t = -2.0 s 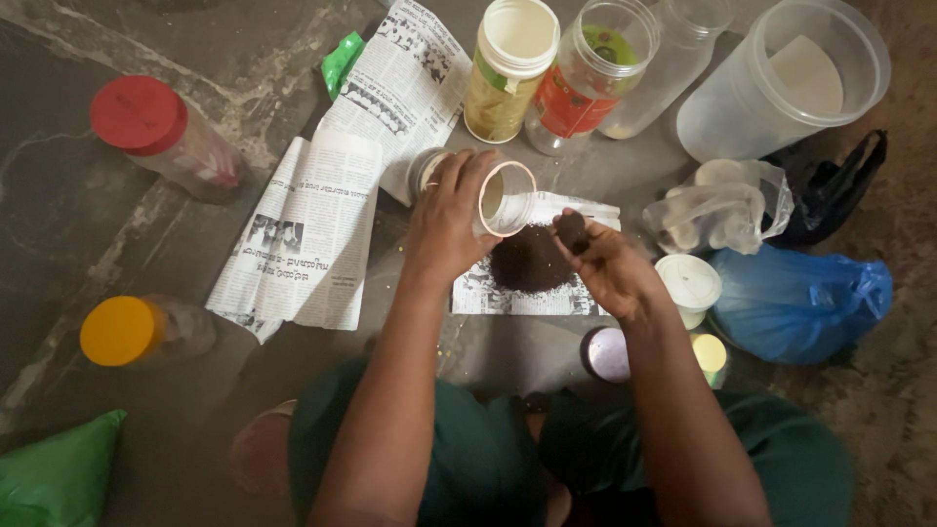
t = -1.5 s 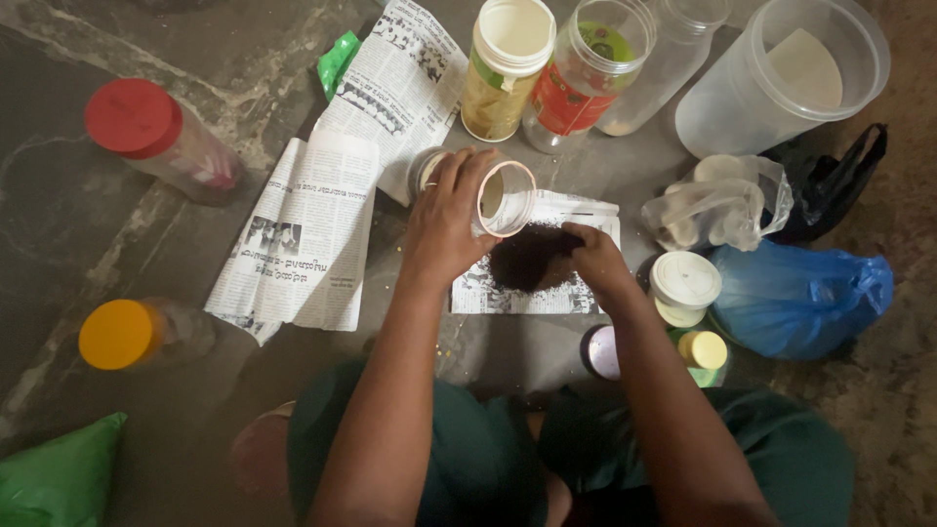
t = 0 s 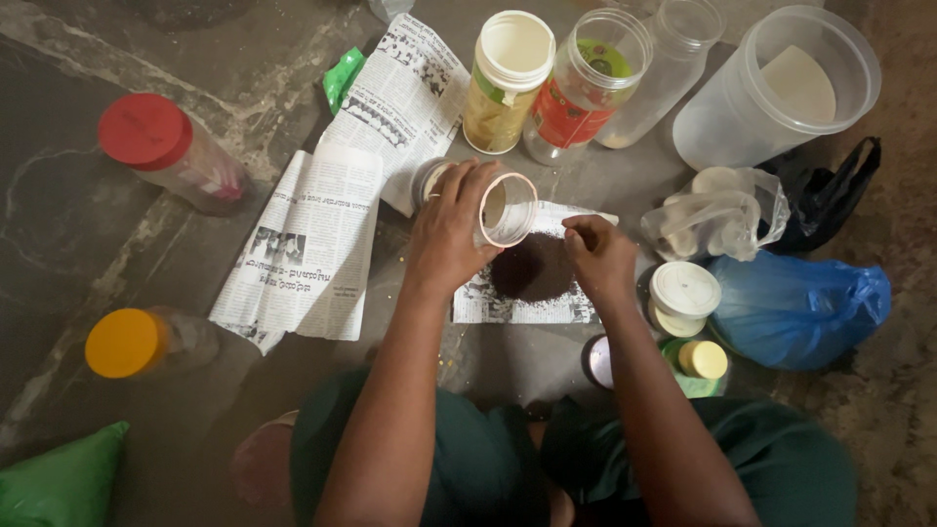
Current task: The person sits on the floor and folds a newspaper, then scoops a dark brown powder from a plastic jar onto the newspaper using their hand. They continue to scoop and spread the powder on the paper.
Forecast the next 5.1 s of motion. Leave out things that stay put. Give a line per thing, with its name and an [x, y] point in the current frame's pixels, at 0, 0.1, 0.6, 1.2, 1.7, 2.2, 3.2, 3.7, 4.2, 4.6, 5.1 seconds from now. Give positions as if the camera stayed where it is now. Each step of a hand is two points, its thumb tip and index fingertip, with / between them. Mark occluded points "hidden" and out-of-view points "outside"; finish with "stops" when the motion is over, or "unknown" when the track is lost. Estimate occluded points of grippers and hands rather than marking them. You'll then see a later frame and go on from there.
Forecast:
clear plastic jar of dark brown powder: [471, 198] [472, 196] [479, 202] [496, 212] [503, 217] [499, 215] [475, 208] [464, 204] [468, 206] [471, 208] [481, 213]
left hand: [500, 245]/[492, 163] [501, 246]/[493, 162] [488, 244]/[503, 170] [497, 256]/[530, 185] [494, 258]/[540, 194] [509, 264]/[539, 195] [499, 252]/[503, 177] [492, 248]/[492, 171] [494, 252]/[495, 173] [494, 252]/[497, 174] [479, 244]/[509, 181]
right hand: [569, 232]/[569, 225] [569, 232]/[569, 224] [544, 232]/[529, 199] [497, 266]/[480, 227] [482, 243]/[468, 210] [485, 252]/[473, 224] [526, 240]/[504, 204] [580, 271]/[559, 239] [582, 270]/[566, 238] [575, 236]/[562, 204] [506, 273]/[503, 232]

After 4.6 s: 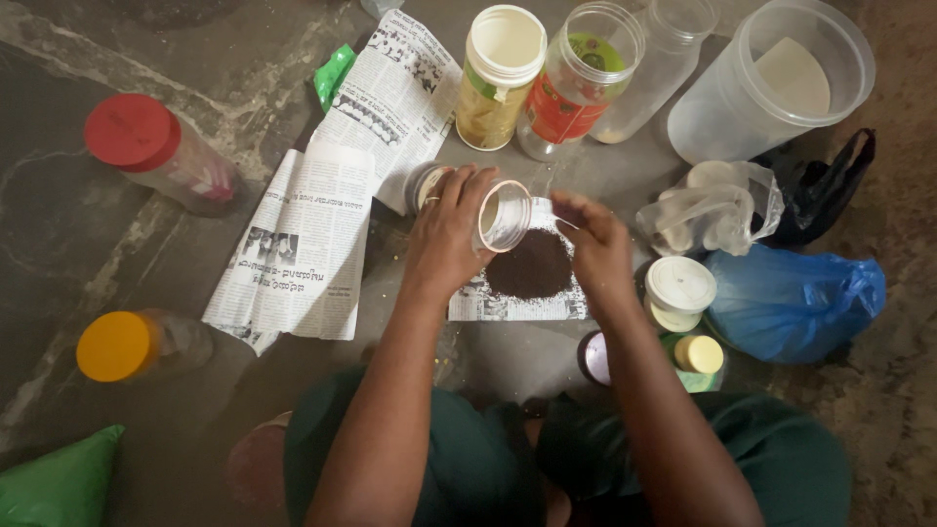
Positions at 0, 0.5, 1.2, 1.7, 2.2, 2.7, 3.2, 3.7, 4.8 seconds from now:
clear plastic jar of dark brown powder: [466, 203] [476, 209] [498, 215] [493, 211] [482, 211] [462, 200] [462, 200] [466, 205] [507, 228]
left hand: [489, 248]/[491, 169] [474, 240]/[504, 176] [496, 256]/[535, 191] [507, 262]/[534, 189] [504, 249]/[521, 182] [491, 246]/[489, 169] [490, 247]/[489, 169] [493, 250]/[493, 173] [508, 274]/[547, 207]
right hand: [571, 231]/[557, 199] [502, 269]/[499, 228] [485, 249]/[469, 219] [480, 262]/[462, 224] [499, 224]/[484, 198] [550, 243]/[530, 211] [573, 274]/[548, 248] [589, 246]/[570, 216] [480, 252]/[468, 226]

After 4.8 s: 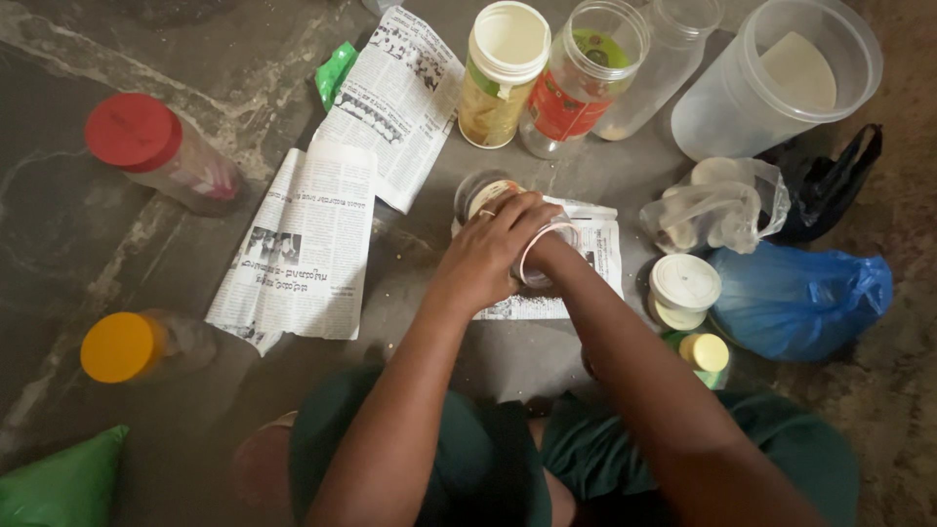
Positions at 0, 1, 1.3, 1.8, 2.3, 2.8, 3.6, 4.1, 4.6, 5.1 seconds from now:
clear plastic jar of dark brown powder: [514, 228] [496, 216] [480, 208] [457, 195] [461, 197] [464, 200] [515, 228] [509, 224] [498, 222] [463, 203]
left hand: [515, 274]/[555, 206] [514, 255]/[539, 194] [507, 251]/[514, 178] [488, 240]/[483, 161] [491, 236]/[486, 160] [496, 241]/[489, 164] [510, 272]/[557, 208] [514, 267]/[556, 211] [517, 257]/[539, 197] [493, 249]/[487, 168]
right hand: [485, 251]/[474, 225] [512, 200]/[493, 197] [531, 251]/[505, 211] [546, 271]/[525, 236] [534, 271]/[511, 239] [571, 214]/[564, 186] [484, 249]/[476, 225] [487, 251]/[471, 219] [510, 221]/[496, 207] [567, 246]/[555, 212]

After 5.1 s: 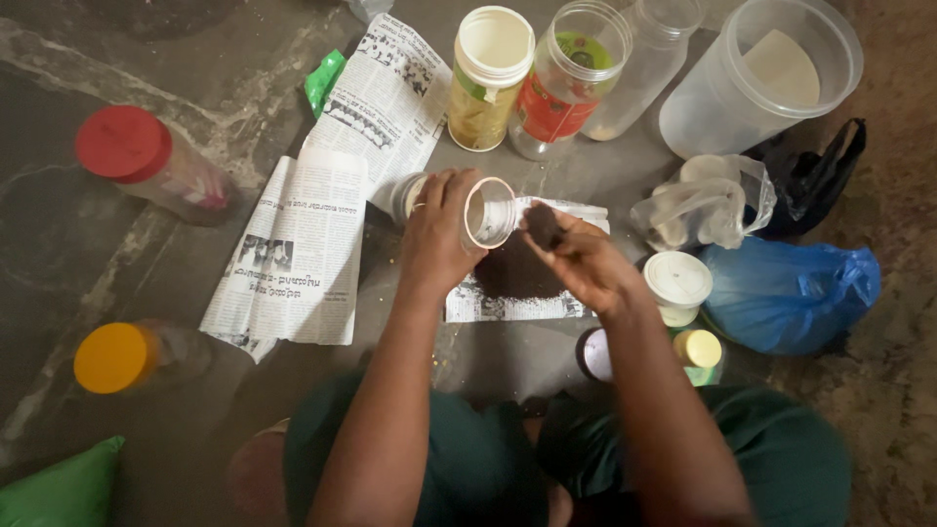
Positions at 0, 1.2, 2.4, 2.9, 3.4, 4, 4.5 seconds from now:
clear plastic jar of dark brown powder: [452, 205] [469, 210] [494, 222] [469, 214] stops
left hand: [484, 250]/[474, 170] [499, 253]/[499, 176] [511, 267]/[534, 207] [502, 252]/[507, 186] [492, 256]/[495, 184] [490, 260]/[493, 185] [498, 265]/[497, 185]
right hand: [557, 245]/[544, 212] [545, 235]/[525, 215] [487, 199]/[474, 207] [516, 251]/[491, 215] [579, 267]/[559, 230] [590, 267]/[575, 241] [597, 240]/[587, 207]

